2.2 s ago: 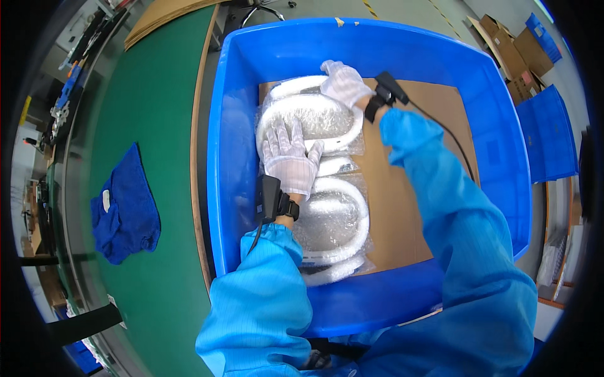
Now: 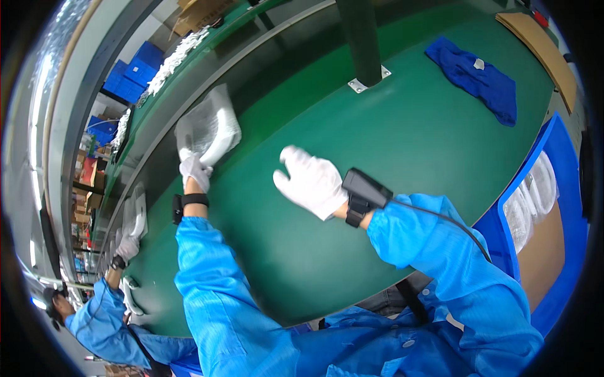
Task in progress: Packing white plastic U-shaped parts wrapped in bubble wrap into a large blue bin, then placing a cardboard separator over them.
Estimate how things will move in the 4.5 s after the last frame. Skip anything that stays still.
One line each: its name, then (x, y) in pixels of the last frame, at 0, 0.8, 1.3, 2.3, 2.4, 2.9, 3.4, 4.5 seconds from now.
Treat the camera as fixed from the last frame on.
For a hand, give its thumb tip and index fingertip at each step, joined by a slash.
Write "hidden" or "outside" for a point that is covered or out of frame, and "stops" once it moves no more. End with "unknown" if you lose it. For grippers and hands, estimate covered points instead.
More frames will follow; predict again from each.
bubble-wrapped white U-shaped part: (209, 128) (267, 142) (272, 142) (265, 159) (260, 163) (261, 149) (344, 188) (359, 244)
bubble-wrapped white U-shaped part: (135, 213) (135, 213) (135, 213) (158, 188) (150, 193) (172, 193) (288, 261) (315, 287)
left hand: (203, 156)/(203, 159) (253, 177)/(256, 176) (276, 191)/(279, 191) (147, 208)/(150, 209) (150, 207)/(150, 208) (161, 220)/(164, 221) (248, 243)/(242, 224) (320, 236)/(286, 194)
right hand: (284, 171)/(295, 160) (303, 156)/(301, 141) (308, 147)/(310, 146) (295, 170)/(295, 144) (298, 171)/(298, 145) (300, 161)/(295, 141) (402, 174)/(385, 156) (392, 233)/(422, 191)

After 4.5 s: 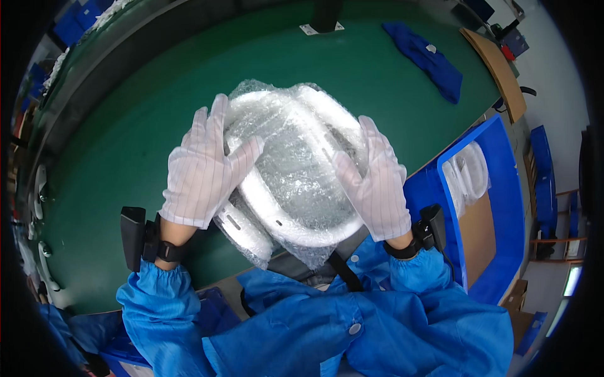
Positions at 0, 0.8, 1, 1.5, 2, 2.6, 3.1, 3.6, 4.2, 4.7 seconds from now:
bubble-wrapped white U-shaped part: (302, 170) (311, 158) (277, 158) (424, 135) (491, 257) (460, 256) (464, 257) (469, 258) (498, 239) hidden
bubble-wrapped white U-shaped part: (269, 179) (309, 158) (278, 151) (444, 130) (487, 253) (457, 255) (460, 255) (463, 257) (493, 238) hidden
left hand: (256, 159)/(226, 104) (228, 160)/(211, 165) (199, 157)/(194, 154) (336, 122)/(317, 80) (476, 259)/(467, 256) (453, 259)/(445, 260) (445, 250)/(464, 232) (442, 249)/(461, 236) (314, 187)/(322, 182) (381, 196)/(377, 206)
right hand: (341, 159)/(372, 124) (326, 142)/(350, 136) (297, 143)/(310, 141) (451, 132)/(437, 119) (485, 252)/(480, 244) (457, 257)/(458, 240) (455, 245)/(462, 235) (455, 244)/(471, 235) (350, 121)/(358, 107) (221, 154)/(229, 150)

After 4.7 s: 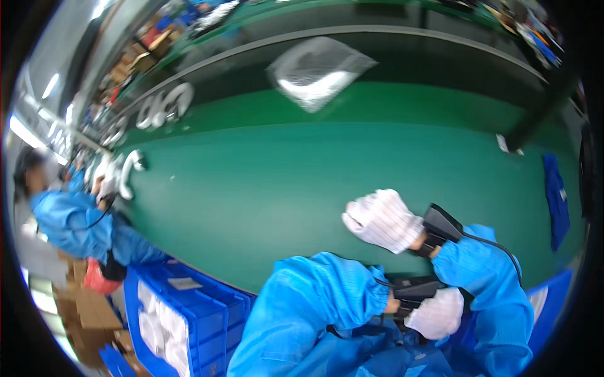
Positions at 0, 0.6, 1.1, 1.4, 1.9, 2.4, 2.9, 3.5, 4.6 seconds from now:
bubble-wrapped white U-shaped part: (319, 73) (319, 73) (319, 73) (319, 73) (319, 73) (319, 73) (356, 72) (426, 199) (418, 173)
left hand: (449, 306)/(441, 313) (466, 283)/(459, 283) (454, 315)/(447, 314) (445, 310)/(437, 308) (439, 306)/(431, 303) (426, 302)/(417, 298) (416, 301)/(408, 296) (343, 191)/(329, 157) (363, 207)/(362, 211)
right hand: (356, 222)/(364, 223) (343, 224)/(358, 226) (345, 259)/(363, 256) (345, 261)/(364, 257) (330, 240)/(340, 237) (382, 86)/(398, 89) (401, 77)/(401, 80) (463, 179)/(460, 180) (417, 203)/(433, 164)

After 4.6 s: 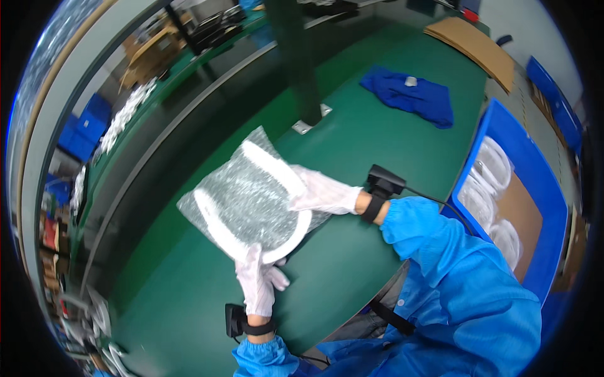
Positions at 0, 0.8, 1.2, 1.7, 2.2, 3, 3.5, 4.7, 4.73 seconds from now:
bubble-wrapped white U-shaped part: (251, 201) (254, 197) (255, 197) (255, 208) (244, 219) (257, 189) (253, 200) (245, 218) (246, 217)
left hand: (254, 248)/(264, 250) (241, 252)/(250, 250) (243, 252)/(247, 247) (276, 233)/(279, 235) (273, 224)/(280, 230) (313, 216)/(292, 206) (299, 229)/(288, 218) (272, 226)/(274, 230) (272, 226)/(275, 230)
right hand: (289, 212)/(284, 175) (278, 208)/(275, 194) (281, 207)/(276, 196) (307, 189)/(297, 167) (323, 157)/(316, 144) (348, 135)/(338, 128) (349, 143)/(337, 136) (340, 157)/(333, 141) (339, 155)/(333, 141)

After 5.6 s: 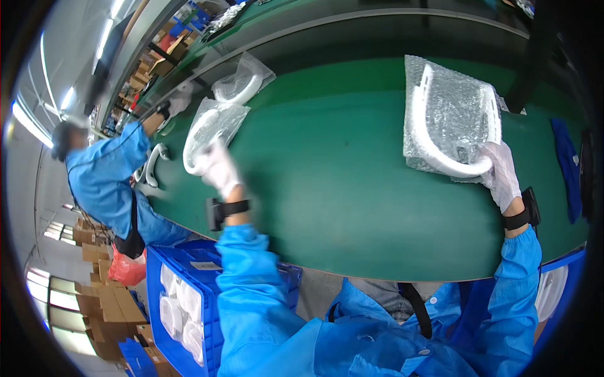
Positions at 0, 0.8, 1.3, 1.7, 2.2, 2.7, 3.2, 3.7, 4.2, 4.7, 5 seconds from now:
bubble-wrapped white U-shaped part: (453, 120) (446, 129) (446, 129) (442, 126) (488, 133) (497, 225) (502, 227) (485, 210) (529, 239) hidden hidden
bubble-wrapped white U-shaped part: (213, 134) (200, 144) (200, 146) (202, 136) (346, 159) (439, 192) (454, 199) (442, 184) (489, 189) hidden hidden
left hand: (220, 146)/(217, 153) (179, 177)/(180, 178) (185, 167)/(183, 171) (179, 156)/(177, 159) (277, 136)/(278, 122) (396, 137)/(399, 127) (407, 138)/(374, 103) (434, 168)/(399, 161) (471, 193)/(455, 135) unknown
right hand: (480, 149)/(478, 146) (483, 152)/(483, 136) (485, 153)/(485, 135) (481, 149)/(477, 130) (523, 167)/(520, 157) (482, 217)/(481, 202) (496, 216)/(497, 211) (481, 182)/(492, 183) (519, 227)/(525, 196) unknown

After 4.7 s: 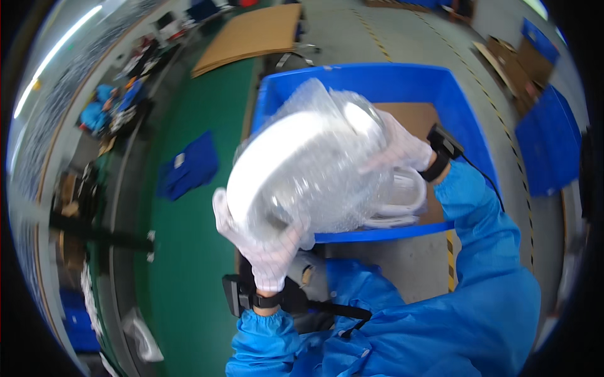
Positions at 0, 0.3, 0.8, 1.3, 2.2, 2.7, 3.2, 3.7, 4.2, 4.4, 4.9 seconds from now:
bubble-wrapped white U-shaped part: (330, 165) (404, 110) (400, 120) (385, 122) (363, 145) (363, 145) (363, 145) hidden hidden hidden hidden
bubble-wrapped white U-shaped part: (293, 174) (379, 110) (393, 134) (381, 137) (365, 149) (365, 149) (365, 149) hidden hidden hidden hidden
bubble-wrapped white U-shaped part: (142, 336) (142, 336) (142, 336) (142, 336) (142, 336) (135, 271) (132, 295) (167, 340) (166, 353) (168, 346) (173, 345)
left hand: (314, 220)/(233, 187) (378, 121)/(333, 97) (384, 144)/(375, 153) (369, 156)/(370, 149) (145, 326)/(154, 331) (133, 287)/(138, 290) (138, 314)/(140, 314) (180, 349)/(178, 349) (185, 353)/(170, 370) (182, 348)/(176, 365) (183, 360)/(182, 356)
right hand: (366, 173)/(344, 111) (414, 106)/(405, 87) (398, 114)/(393, 114) (381, 115)/(380, 101) (223, 242)/(222, 231) (191, 277)/(192, 273) (172, 284)/(179, 271) (163, 306)/(168, 309) (166, 327)/(172, 320) (177, 322)/(181, 314) (180, 316)/(186, 310)

